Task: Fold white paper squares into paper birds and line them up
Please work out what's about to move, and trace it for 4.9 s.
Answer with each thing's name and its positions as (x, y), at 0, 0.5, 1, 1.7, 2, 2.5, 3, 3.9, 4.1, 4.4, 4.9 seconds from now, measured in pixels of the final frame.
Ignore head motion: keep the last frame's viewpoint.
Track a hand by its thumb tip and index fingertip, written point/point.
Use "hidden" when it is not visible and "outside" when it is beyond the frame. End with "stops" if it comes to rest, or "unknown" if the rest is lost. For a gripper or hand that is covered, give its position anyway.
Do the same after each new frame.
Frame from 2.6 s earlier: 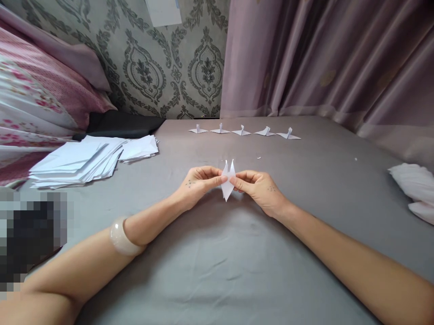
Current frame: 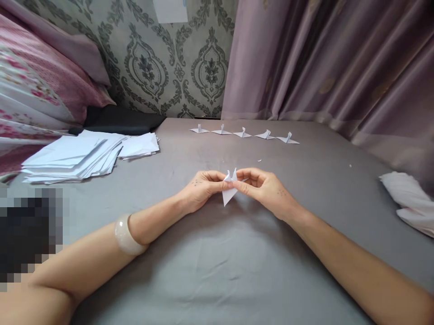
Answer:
left hand: (234, 184)/(231, 184) (235, 188)/(233, 189) (234, 191)/(231, 191) (233, 194)/(232, 196) (234, 195)/(232, 197) (233, 193)/(230, 195) (230, 186)/(227, 187) (226, 177)/(226, 178) (224, 178)/(223, 174) (221, 180)/(223, 178) (217, 188)/(225, 186)
right hand: (232, 186)/(232, 180) (231, 178)/(233, 182) (230, 189)/(232, 176) (236, 190)/(237, 194) (235, 190)/(237, 194) (238, 187)/(238, 189) (233, 171)/(237, 162) (228, 174)/(230, 179) (229, 178)/(233, 177) (229, 181)/(230, 181) (234, 191)/(227, 187)

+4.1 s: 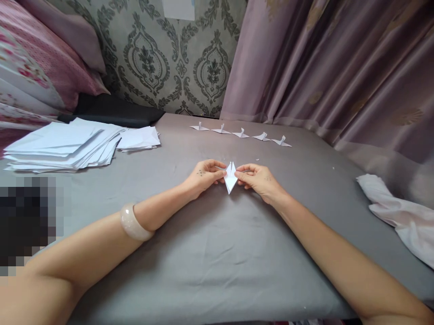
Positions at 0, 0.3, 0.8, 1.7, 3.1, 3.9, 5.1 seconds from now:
white folded paper bird: (231, 178) (228, 180) (228, 180) (228, 180) (229, 180) (229, 179) (235, 166)
left hand: (229, 174)/(227, 170) (225, 176)/(226, 174) (221, 183)/(228, 181) (225, 174)/(221, 179) (220, 181)/(223, 184) (221, 178)/(223, 180) (238, 173)/(232, 163)
right hand: (233, 173)/(236, 173) (233, 177)/(233, 177) (236, 186)/(230, 182) (232, 178)/(234, 183) (239, 182)/(229, 181) (244, 187)/(233, 188) (245, 170)/(245, 169)

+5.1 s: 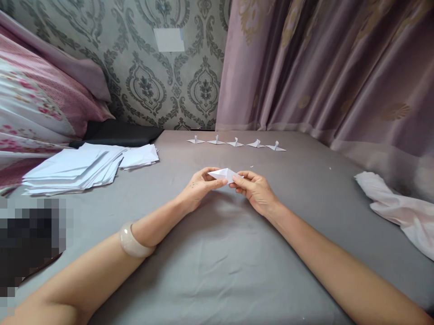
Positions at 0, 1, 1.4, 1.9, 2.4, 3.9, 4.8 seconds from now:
white folded paper bird: (225, 175) (223, 187) (222, 186) (222, 185) (223, 186) (222, 192) (221, 191)
left hand: (227, 181)/(224, 172) (218, 192)/(220, 194) (219, 186)/(215, 192) (220, 187)/(214, 192) (220, 188)/(214, 192) (212, 193)/(218, 195) (219, 189)/(217, 192)
right hand: (234, 178)/(236, 177) (228, 193)/(225, 195) (227, 188)/(228, 195) (226, 188)/(230, 194) (226, 189)/(230, 195) (233, 195)/(225, 196) (226, 190)/(223, 192)

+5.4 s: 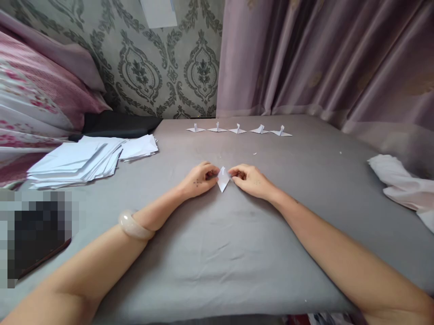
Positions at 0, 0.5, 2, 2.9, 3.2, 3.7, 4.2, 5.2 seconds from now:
left hand: (216, 179)/(220, 177) (226, 176)/(223, 175) (224, 176)/(224, 182) stops
right hand: (234, 179)/(228, 176) (236, 176)/(231, 174) (224, 173)/(228, 176) (226, 174)/(230, 177) (221, 173)/(231, 177) (224, 174)/(231, 179) (225, 176)/(234, 177) (228, 174)/(227, 173)

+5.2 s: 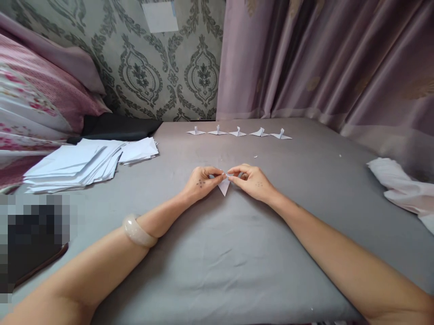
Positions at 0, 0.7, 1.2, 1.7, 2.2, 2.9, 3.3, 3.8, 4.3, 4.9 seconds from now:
white folded paper bird: (224, 185) (223, 185) (224, 183) (218, 174) (219, 167) (217, 179) stops
left hand: (226, 176)/(225, 178) (226, 176)/(225, 178) (224, 182)/(220, 181) (214, 176)/(209, 180) (214, 179)/(218, 180) (217, 177)/(217, 176) stops
right hand: (230, 177)/(228, 176) (229, 177)/(228, 180) (232, 175)/(228, 177) (235, 175)/(227, 171) (233, 173)/(227, 171) (223, 177)/(220, 177) (227, 176)/(222, 176) (227, 179)/(219, 178) (220, 172)/(221, 179) (216, 173)/(222, 177)

